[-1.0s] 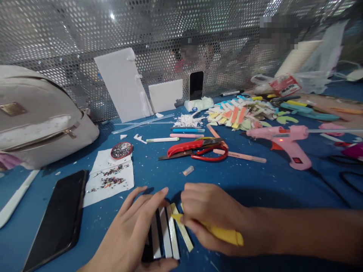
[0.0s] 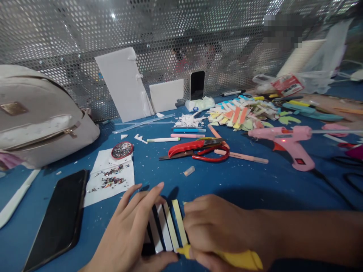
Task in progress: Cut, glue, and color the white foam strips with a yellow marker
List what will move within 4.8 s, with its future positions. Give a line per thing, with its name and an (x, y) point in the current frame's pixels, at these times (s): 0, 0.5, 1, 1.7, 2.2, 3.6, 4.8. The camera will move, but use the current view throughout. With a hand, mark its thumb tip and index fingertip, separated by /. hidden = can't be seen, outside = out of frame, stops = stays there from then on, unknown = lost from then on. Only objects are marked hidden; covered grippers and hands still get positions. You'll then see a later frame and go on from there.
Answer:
yellow marker: (221, 256) (218, 256) (212, 242) (214, 252) (212, 254) (217, 247) (214, 255)
left hand: (179, 254)/(163, 185) (179, 267)/(162, 184) (180, 269)/(163, 184) (178, 269)/(164, 185) (177, 270)/(164, 186) (179, 271)/(164, 185) (180, 262)/(165, 185)
right hand: (196, 246)/(204, 259) (194, 252)/(202, 261) (188, 244)/(192, 249) (189, 256)/(192, 257) (188, 271)/(189, 256) (195, 249)/(198, 253) (188, 242)/(195, 247)

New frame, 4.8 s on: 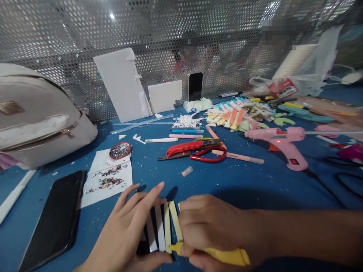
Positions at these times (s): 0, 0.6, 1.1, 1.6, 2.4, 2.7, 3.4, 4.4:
yellow marker: (211, 253) (207, 237) (209, 235) (215, 231) (212, 216) (214, 240) (211, 217) (211, 213)
set of white and yellow foam strips: (163, 227) (163, 227) (164, 227) (166, 231) (168, 238) stops
left hand: (178, 261)/(163, 185) (178, 260)/(163, 184) (177, 261)/(164, 185) (177, 266)/(165, 189) (179, 267)/(166, 188) (175, 264)/(164, 187) (172, 258)/(167, 189) outside/(169, 227)
right hand: (185, 241)/(192, 247) (186, 227)/(192, 236) (190, 232)/(197, 242) (194, 226)/(200, 236) (192, 208)/(200, 217) (194, 232)/(208, 241) (191, 212)/(203, 219) (192, 206)/(206, 213)

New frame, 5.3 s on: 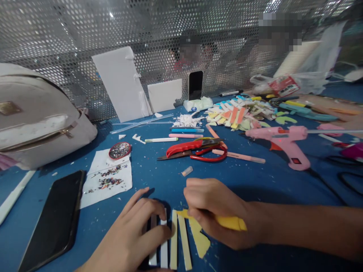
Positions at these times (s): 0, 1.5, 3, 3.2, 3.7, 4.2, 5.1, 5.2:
yellow marker: (214, 220) (214, 222) (217, 208) (215, 211) (215, 210) (213, 208) stops
set of white and yellow foam strips: (169, 240) (170, 241) (176, 245) stops
left hand: outside/(171, 233) outside/(171, 236) (168, 255)/(175, 241) (169, 264)/(175, 240) outside/(175, 242) outside/(175, 241) stops
right hand: (194, 218)/(205, 228) (190, 208)/(205, 217) (185, 217)/(206, 216) (185, 221)/(205, 219) (184, 224)/(205, 221) (183, 222)/(204, 219) (182, 217)/(206, 215) (182, 216)/(205, 215)

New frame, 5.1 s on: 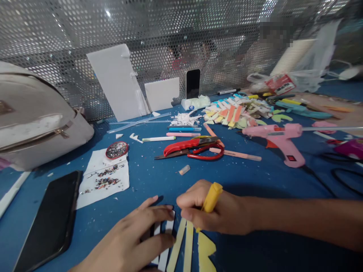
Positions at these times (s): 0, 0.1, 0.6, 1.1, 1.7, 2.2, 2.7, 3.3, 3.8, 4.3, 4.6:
yellow marker: (209, 205) (208, 203) (208, 202) (218, 197) (220, 197) (218, 199) (218, 202) (218, 203) (215, 202) stops
set of white and yellow foam strips: (172, 245) (172, 245) (172, 245) (171, 243) (168, 228) (168, 228) (171, 225) (175, 229) stops
yellow heart-shaped foam piece: (206, 252) (206, 252) (205, 256) (201, 247) stops
left hand: outside/(173, 240) outside/(173, 239) outside/(173, 238) outside/(172, 234) (170, 265)/(168, 222) (178, 263)/(171, 222) outside/(182, 192) outside/(181, 181) outside/(177, 181) outside/(180, 180) outside/(180, 181)
right hand: (178, 215)/(202, 213) (178, 214)/(201, 213) (175, 212)/(199, 212) (181, 202)/(196, 210) (189, 197)/(206, 203) (191, 200)/(207, 203) (191, 203)/(205, 206) (190, 205)/(205, 207) (189, 209)/(204, 209) (188, 214)/(204, 211) (187, 215)/(203, 212)

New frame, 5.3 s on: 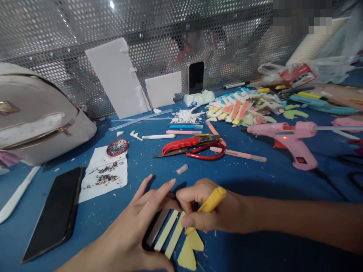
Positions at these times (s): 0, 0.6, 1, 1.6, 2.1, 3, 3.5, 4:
yellow marker: (206, 209) (206, 209) (206, 209) (205, 212) (205, 216) (203, 213) (205, 210) (210, 197)
left hand: outside/(174, 181) outside/(173, 182) (179, 267)/(173, 183) outside/(174, 183) outside/(174, 182) outside/(174, 183) outside/(174, 183) (177, 271)/(170, 183)
right hand: (178, 227)/(195, 219) (178, 232)/(193, 222) (177, 237)/(193, 223) (177, 245)/(191, 226) (178, 253)/(190, 231) (176, 242)/(190, 226) (176, 232)/(193, 221) (178, 197)/(199, 206)

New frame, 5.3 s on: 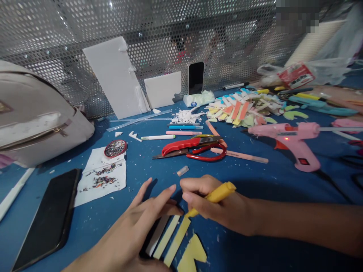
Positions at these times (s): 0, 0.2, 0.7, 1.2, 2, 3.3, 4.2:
yellow marker: (212, 199) (212, 199) (214, 192) (227, 193) (206, 224) (210, 232) (213, 246)
set of white and yellow foam strips: (165, 236) (165, 237) (166, 242) stops
left hand: outside/(173, 188) outside/(173, 190) outside/(171, 192) outside/(178, 201) outside/(177, 206) outside/(177, 205) outside/(178, 208)
right hand: (180, 197)/(204, 205) (179, 196)/(204, 206) (184, 186)/(185, 193) (200, 177)/(196, 204) (174, 229)/(197, 230) (180, 260)/(198, 244) outside/(195, 257)

